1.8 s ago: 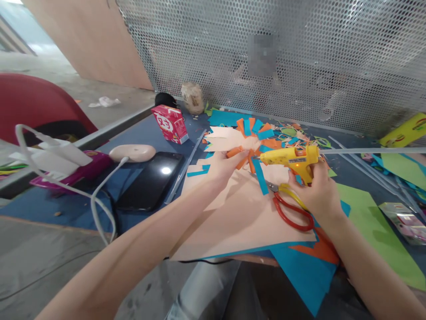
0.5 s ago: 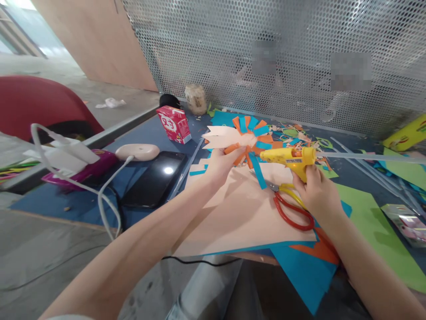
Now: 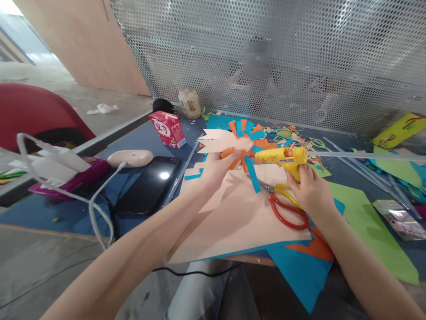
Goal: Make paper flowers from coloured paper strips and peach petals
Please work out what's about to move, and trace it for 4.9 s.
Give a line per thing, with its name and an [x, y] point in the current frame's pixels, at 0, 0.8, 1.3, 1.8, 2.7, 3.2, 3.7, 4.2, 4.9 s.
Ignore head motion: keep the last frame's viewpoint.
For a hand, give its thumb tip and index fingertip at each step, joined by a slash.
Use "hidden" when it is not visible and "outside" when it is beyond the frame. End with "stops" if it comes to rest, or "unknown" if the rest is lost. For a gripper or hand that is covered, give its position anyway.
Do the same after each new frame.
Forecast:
orange, blue and peach paper flower: [242, 144] [240, 143] [246, 146] [259, 157] [266, 164] [266, 164] [264, 160] [272, 172] [287, 162]
yellow hot glue gun: [285, 158] [302, 149] [289, 169] [288, 167] [286, 163] stops
left hand: [242, 151]/[241, 151] [241, 149]/[236, 147] [247, 152]/[241, 151] [258, 164]/[254, 170] [268, 175]/[263, 172] [268, 176]/[263, 174] [264, 169]/[258, 162] [266, 182]/[263, 173] [241, 141]/[242, 159]
right hand: [287, 173]/[292, 164] [299, 160]/[302, 169] [281, 176]/[281, 166] [273, 183]/[274, 184] [272, 180]/[277, 183] [272, 180]/[276, 182] [293, 173]/[299, 168] [282, 178]/[301, 146] [291, 173]/[296, 168]

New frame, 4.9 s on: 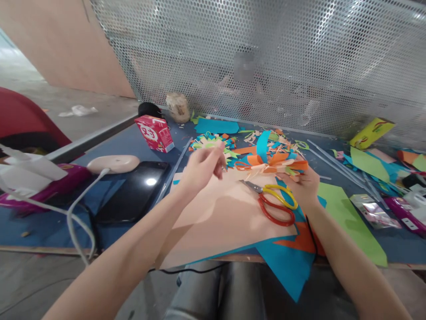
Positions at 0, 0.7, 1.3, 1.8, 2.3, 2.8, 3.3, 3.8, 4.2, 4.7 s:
orange, blue and peach paper flower: [273, 164] [267, 194] [270, 195] [268, 188] [266, 173] [260, 174] [259, 175] [272, 196] [272, 197] [266, 191]
left hand: [229, 144]/[230, 162] [241, 180]/[252, 184] [243, 198]/[257, 216] [246, 188]/[256, 194] [242, 174]/[248, 171] [238, 162]/[240, 161] [236, 170]/[242, 161] [244, 221]/[258, 194] [247, 212]/[260, 209] [244, 198]/[259, 194]
right hand: [276, 173]/[282, 168] [281, 192]/[276, 188] [293, 195]/[279, 190] [279, 189]/[278, 184] [273, 182]/[276, 178] [270, 179]/[273, 171] [269, 180]/[272, 171] [292, 195]/[282, 190] [290, 197]/[277, 194] [280, 195]/[277, 187]

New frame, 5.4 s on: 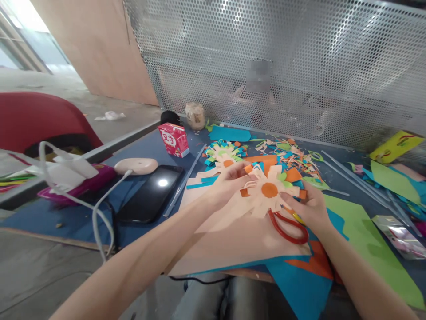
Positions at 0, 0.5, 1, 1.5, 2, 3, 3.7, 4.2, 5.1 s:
orange, blue and peach paper flower: [270, 188] [268, 188] [269, 189] [272, 188] [280, 197] [279, 202] [278, 202] [278, 202] [270, 187]
left hand: [258, 177]/[255, 173] [258, 173]/[252, 171] [257, 173]/[254, 164] [259, 175]/[255, 169] [247, 216]/[262, 191] [263, 228]/[281, 178] [264, 223]/[280, 179] [265, 217]/[279, 180] [262, 183]/[255, 164]
right hand: [280, 193]/[283, 189] [279, 192]/[289, 194] [279, 192]/[284, 189] [282, 193]/[284, 191] [294, 199]/[291, 193] [301, 212]/[292, 204] [302, 213]/[292, 203] [300, 212]/[291, 203] [280, 191]/[285, 193]

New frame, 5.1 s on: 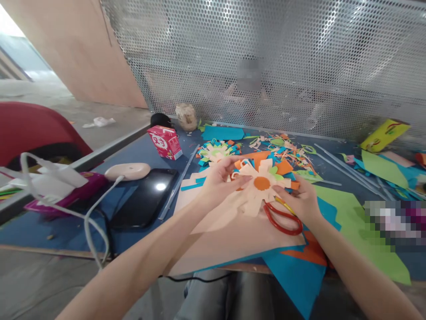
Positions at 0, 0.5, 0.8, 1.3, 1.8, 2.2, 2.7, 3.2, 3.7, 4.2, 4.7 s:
orange, blue and peach paper flower: [262, 182] [260, 182] [260, 183] [266, 186] [276, 204] [274, 202] [274, 196] [268, 189] [264, 188] [266, 185] [240, 150]
left hand: [254, 179]/[247, 161] [246, 163]/[246, 163] [245, 163]/[244, 165] [256, 191]/[251, 179] [254, 208]/[263, 215] [254, 205]/[263, 213] [257, 205]/[265, 195] [253, 190]/[253, 178] [256, 201]/[258, 189] [255, 195]/[255, 183] [240, 163]/[232, 157]
right hand: [273, 186]/[278, 187] [270, 184]/[274, 186] [270, 184]/[275, 185] [279, 190]/[279, 186] [288, 201]/[283, 197] [286, 204]/[281, 198] [290, 198]/[284, 193] [289, 194]/[280, 194] [282, 190]/[274, 192] [285, 187]/[275, 187] [287, 210]/[282, 199]

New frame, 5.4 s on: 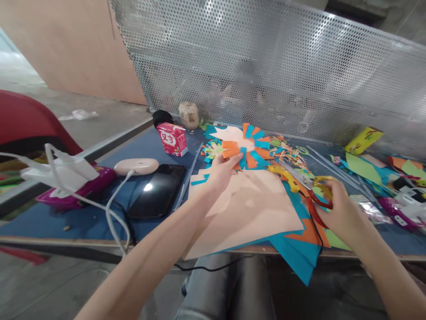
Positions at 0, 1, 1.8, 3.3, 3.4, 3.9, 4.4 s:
orange, blue and peach paper flower: [244, 146] [255, 151] [258, 153] [259, 155] [259, 156] [256, 154] [243, 148]
red and yellow handled scissors: [309, 189] [290, 185] [288, 185] [283, 185] [283, 185] [283, 187] [274, 198]
left hand: [245, 155]/[240, 150] [252, 161]/[248, 159] [256, 165]/[251, 160] [258, 166]/[252, 161] [258, 166]/[252, 161] [251, 164]/[247, 161] [244, 155]/[236, 155]
right hand: [309, 200]/[315, 187] [284, 190]/[293, 179] [282, 192]/[291, 181] [279, 191]/[291, 182] [278, 191]/[290, 182] [280, 191]/[287, 186] [273, 200]/[276, 191]

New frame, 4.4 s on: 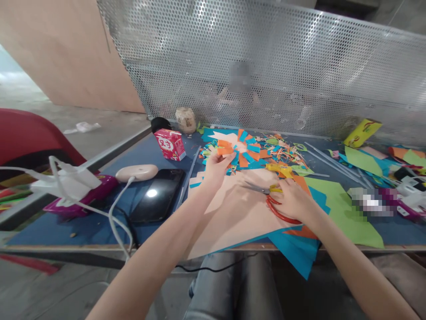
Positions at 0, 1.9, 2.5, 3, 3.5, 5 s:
orange, blue and peach paper flower: [238, 148] [270, 162] [311, 139] [302, 142] stops
left hand: [239, 154]/[232, 155] [250, 152]/[248, 145] unknown
right hand: [272, 197]/[275, 188] [286, 165]/[280, 162] [314, 147]/[311, 151] [305, 150]/[302, 155] [305, 149]/[302, 153] [307, 149]/[305, 156]

